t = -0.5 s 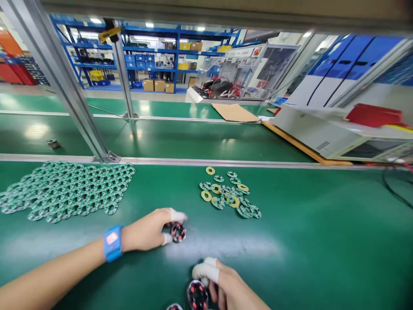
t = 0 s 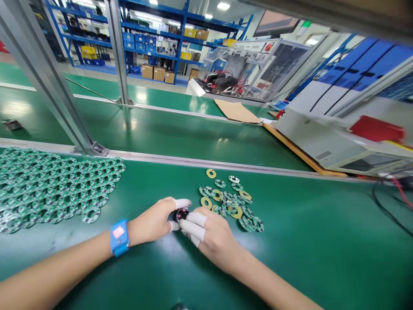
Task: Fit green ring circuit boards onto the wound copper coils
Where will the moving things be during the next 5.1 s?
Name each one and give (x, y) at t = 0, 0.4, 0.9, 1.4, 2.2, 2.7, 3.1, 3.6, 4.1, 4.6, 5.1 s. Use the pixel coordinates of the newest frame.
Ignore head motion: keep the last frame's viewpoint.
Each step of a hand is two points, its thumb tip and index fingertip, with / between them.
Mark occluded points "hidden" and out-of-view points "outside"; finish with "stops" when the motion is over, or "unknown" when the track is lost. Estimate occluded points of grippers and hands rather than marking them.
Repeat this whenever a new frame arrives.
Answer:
wound copper coil: (181, 214) (180, 213) (179, 210) (177, 210) (178, 209) (179, 208) (179, 208) (179, 207) (179, 207) (180, 209) (185, 207)
green ring circuit board: hidden hidden (192, 196) (184, 196) (179, 203) (181, 203) (181, 204) (182, 203) (182, 204) (181, 207) (185, 204)
left hand: (176, 224)/(193, 207) (176, 219)/(189, 213) (179, 197)/(184, 193) (184, 199)/(179, 204) (183, 217)/(173, 208) (182, 216)/(173, 210) (183, 217)/(173, 209) (183, 215)/(173, 209) (184, 214)/(173, 209) (180, 217)/(172, 210) (178, 216)/(174, 224)
right hand: (186, 226)/(180, 228) (192, 227)/(185, 221) (199, 201)/(191, 193) (188, 203)/(185, 190) (186, 212)/(181, 197) (186, 211)/(180, 195) (186, 211)/(181, 197) (184, 209)/(181, 197) (183, 211)/(179, 197) (178, 214)/(174, 203) (185, 215)/(178, 200)

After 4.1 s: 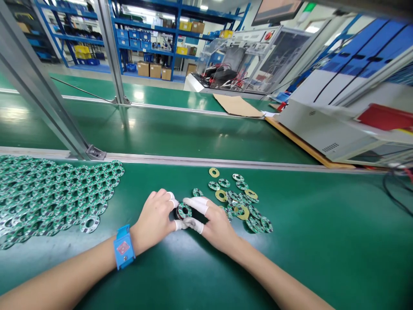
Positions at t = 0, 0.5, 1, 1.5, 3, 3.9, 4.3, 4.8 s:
wound copper coil: (181, 213) (182, 215) (188, 213) (185, 216) (82, 146) stops
green ring circuit board: (185, 211) (184, 213) (189, 210) (184, 217) outside stops
green ring circuit board: (197, 193) (197, 193) (197, 193) (197, 193) (197, 193) (187, 204) (187, 210) (183, 212)
left hand: (187, 218)/(176, 213) (183, 222)/(175, 215) (181, 223)/(177, 230) (177, 224)/(179, 228) (174, 223)/(189, 214) (180, 203)/(178, 218) (185, 229)/(176, 214) (184, 228)/(176, 213)
right hand: (186, 216)/(182, 200) (181, 219)/(176, 208) (189, 220)/(180, 204) (190, 221)/(179, 205) (178, 244)/(173, 247) (183, 214)/(182, 197) (186, 219)/(181, 203) (184, 223)/(176, 205)

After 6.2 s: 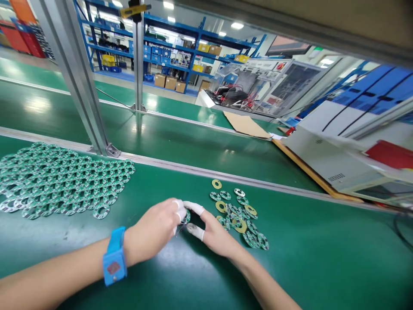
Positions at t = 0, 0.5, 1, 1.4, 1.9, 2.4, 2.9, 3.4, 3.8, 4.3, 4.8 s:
wound copper coil: (185, 218) (189, 215) (189, 218) (174, 212) (172, 223) (172, 226) (176, 224) (163, 149) (120, 142) stops
green ring circuit board: (185, 216) (188, 213) (188, 216) (179, 213) (179, 221) (176, 224) (180, 223) (163, 146) (120, 139) stops
left hand: (175, 220)/(181, 221) (180, 227)/(177, 233) (174, 220)/(183, 225) (184, 232)/(187, 205) (190, 234)/(189, 221) (189, 233)/(183, 229) (192, 237)/(192, 220) (170, 147)/(167, 145) (170, 219)/(190, 196) (181, 223)/(188, 218) (179, 196)/(183, 191)
right hand: (186, 225)/(182, 205) (186, 223)/(181, 206) (196, 218)/(188, 201) (203, 307)/outside (192, 219)/(190, 223) (195, 221)/(193, 226) (202, 228)/(199, 236) unknown

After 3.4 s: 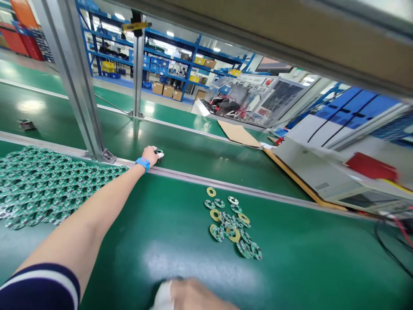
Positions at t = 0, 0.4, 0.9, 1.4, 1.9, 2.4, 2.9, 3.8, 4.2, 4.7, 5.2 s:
wound copper coil: (159, 155) (118, 148) stops
green ring circuit board: (159, 152) (118, 145) stops
green ring circuit board: hidden hidden hidden (193, 190) (181, 214) (179, 218) (178, 219) (178, 217) (178, 217) (181, 219) (182, 219)
left hand: (166, 153)/(164, 150) (165, 226)/(186, 203) (175, 231)/(182, 225) (174, 202)/(179, 198) (181, 209)/(179, 221) (179, 236)/(173, 222) (182, 235)/(173, 222) (180, 233)/(172, 224) (179, 231)/(171, 224) (174, 228)/(175, 235) (175, 234)/(176, 235)

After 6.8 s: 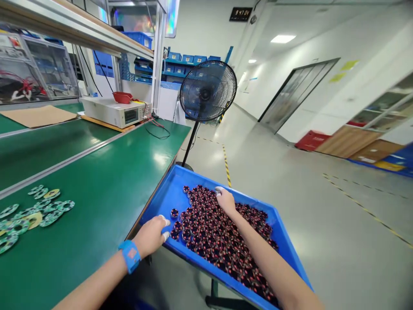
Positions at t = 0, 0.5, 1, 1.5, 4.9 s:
blue tray of coils: (219, 232) (225, 238) (210, 255) (201, 253) hidden
left hand: (168, 236)/(171, 229) (188, 263)/(178, 262) (155, 296)/(146, 296) outside/(142, 307) unknown
right hand: (214, 191)/(214, 190) (222, 201)/(224, 198) (207, 212)/(210, 213) (204, 211)/(201, 213) unknown

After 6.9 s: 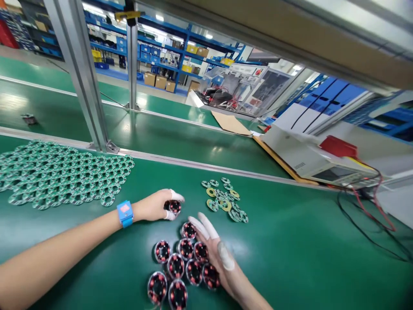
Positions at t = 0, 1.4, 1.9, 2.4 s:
bunch of copper coils: (184, 269) (180, 249) stops
wound copper coil: (174, 207) (184, 194) stops
green ring circuit board: hidden (195, 191) (196, 188) (186, 193)
left hand: (175, 220)/(186, 204) (187, 199)/(185, 188) (187, 208)/(181, 196) (189, 200)/(180, 196)
right hand: (222, 241)/(196, 214) (201, 193)/(198, 183) (193, 192)/(193, 185) (188, 195)/(185, 189)

